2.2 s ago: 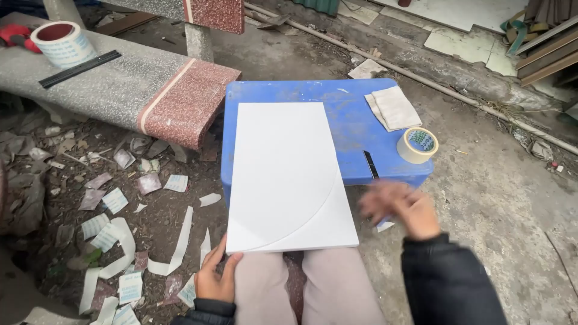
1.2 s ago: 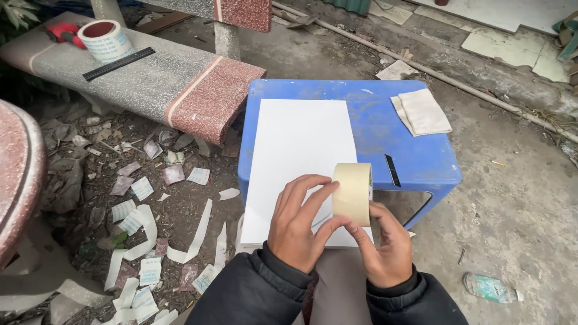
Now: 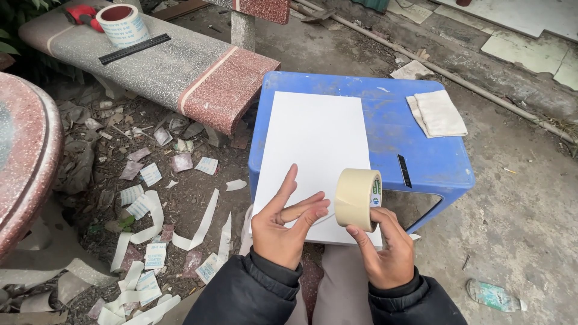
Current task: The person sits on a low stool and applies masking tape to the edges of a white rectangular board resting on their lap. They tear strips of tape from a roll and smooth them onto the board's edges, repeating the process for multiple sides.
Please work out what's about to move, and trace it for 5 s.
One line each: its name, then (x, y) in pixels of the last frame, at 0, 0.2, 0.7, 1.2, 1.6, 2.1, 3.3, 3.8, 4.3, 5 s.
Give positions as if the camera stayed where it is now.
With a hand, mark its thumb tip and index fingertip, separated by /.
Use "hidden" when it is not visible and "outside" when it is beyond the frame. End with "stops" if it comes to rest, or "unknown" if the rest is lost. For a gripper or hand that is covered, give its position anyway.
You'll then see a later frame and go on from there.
roll of cream masking tape: (358, 199) (358, 199) (359, 199) (356, 200) (352, 202) (359, 208) (384, 231) (390, 223) (390, 225) (406, 209)
left hand: (319, 207)/(294, 168) (317, 207)/(288, 164) (309, 209)/(280, 167) (316, 209)/(288, 173) (340, 216)/(330, 218) (346, 216)/(337, 205) (208, 186)/(196, 188) (203, 201)/(193, 206) (177, 193)/(166, 197) (198, 190)/(194, 187)
right hand: (353, 227)/(358, 214) (352, 227)/(358, 214) (353, 227)/(359, 214) (350, 232)/(357, 218) (344, 233)/(348, 217) (347, 229)/(354, 213) (372, 229)/(390, 242) (375, 221)/(393, 225) (381, 224)/(394, 231) (395, 215)/(411, 216)

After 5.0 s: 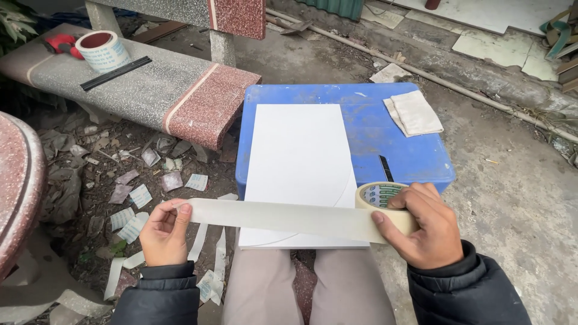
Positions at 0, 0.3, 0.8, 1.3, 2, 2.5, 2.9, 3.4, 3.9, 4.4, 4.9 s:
roll of cream masking tape: (386, 207) (416, 197) (473, 192) (442, 202) (425, 205) (424, 148) (412, 151) (415, 154) stops
strip of masking tape: (278, 218) (314, 198) (314, 214) (310, 204) (310, 190) (361, 179) (362, 188) (365, 243) (317, 247) (302, 246) (304, 241)
left hand: (187, 207)/(183, 204) (227, 207)/(161, 188) (436, 216)/(439, 202) (443, 211)/(436, 213) (435, 218)/(429, 210) (362, 187)/(384, 155) (357, 201)/(381, 154) (349, 274)/(400, 164) (241, 267)/(234, 275) (228, 244)/(225, 244) (230, 238)/(226, 237)
right hand: (377, 213)/(393, 213) (398, 215)/(420, 216) (449, 221)/(475, 221) (449, 208)/(458, 214) (456, 202)/(449, 211) (428, 151)/(435, 150) (412, 141)/(418, 123) (400, 238)/(401, 219) (387, 233)/(391, 226) (372, 236)/(379, 235) (375, 236)/(386, 231)

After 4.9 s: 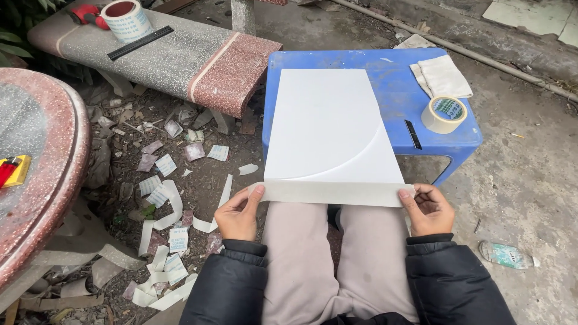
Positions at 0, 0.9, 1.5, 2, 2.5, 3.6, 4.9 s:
left hand: (262, 188)/(258, 188) (270, 183)/(266, 180) stops
right hand: (401, 191)/(412, 186) (419, 192)/(422, 196) stops

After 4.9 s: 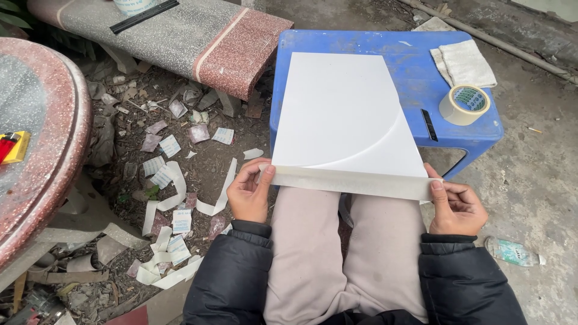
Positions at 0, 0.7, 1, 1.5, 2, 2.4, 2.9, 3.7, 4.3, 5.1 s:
left hand: (271, 168)/(270, 166) (274, 174)/(269, 164) (271, 177)/(252, 153) (273, 179)/(262, 161) (274, 170)/(265, 154) (274, 168)/(276, 164) (275, 169)/(276, 166) (281, 169)/(282, 167) (279, 170)/(280, 166) (291, 170)/(292, 170)

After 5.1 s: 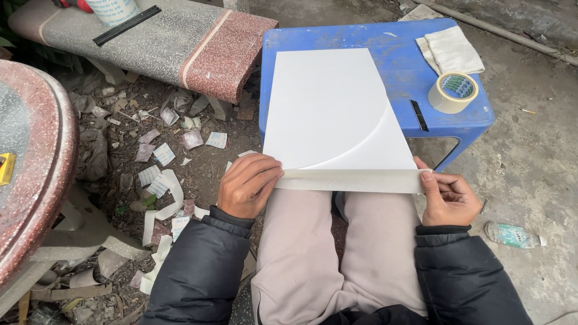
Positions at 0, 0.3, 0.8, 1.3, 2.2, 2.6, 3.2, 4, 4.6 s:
strip of masking tape: (346, 181) (346, 181) (348, 184) (351, 185) (360, 192) (356, 189) (356, 185) stops
right hand: (425, 171)/(425, 181) (425, 171)/(426, 182) (430, 175)/(431, 190) (438, 183)/(441, 195) (445, 208)/(453, 208) (441, 201)/(450, 210) (434, 187)/(441, 193) (430, 183)/(432, 187) (430, 180)/(432, 187)

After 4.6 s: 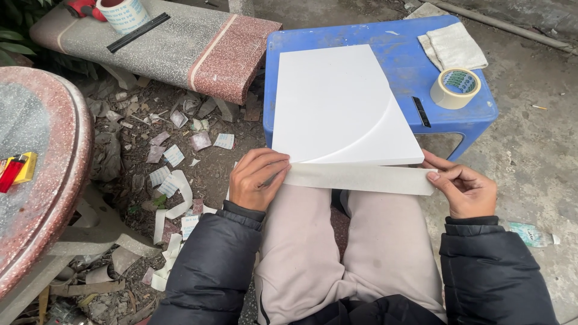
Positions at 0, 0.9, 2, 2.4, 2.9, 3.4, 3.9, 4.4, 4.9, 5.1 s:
left hand: (288, 164)/(289, 166) (291, 164)/(292, 163) (296, 164)/(296, 163) (298, 163)/(298, 163) (296, 161)/(296, 162) (275, 164)/(275, 162) (266, 165)/(271, 159) (279, 164)/(280, 160) (300, 160)/(300, 160) (307, 161)/(306, 161)
right hand: (430, 174)/(432, 180) (431, 172)/(434, 180) (434, 165)/(437, 181) stops

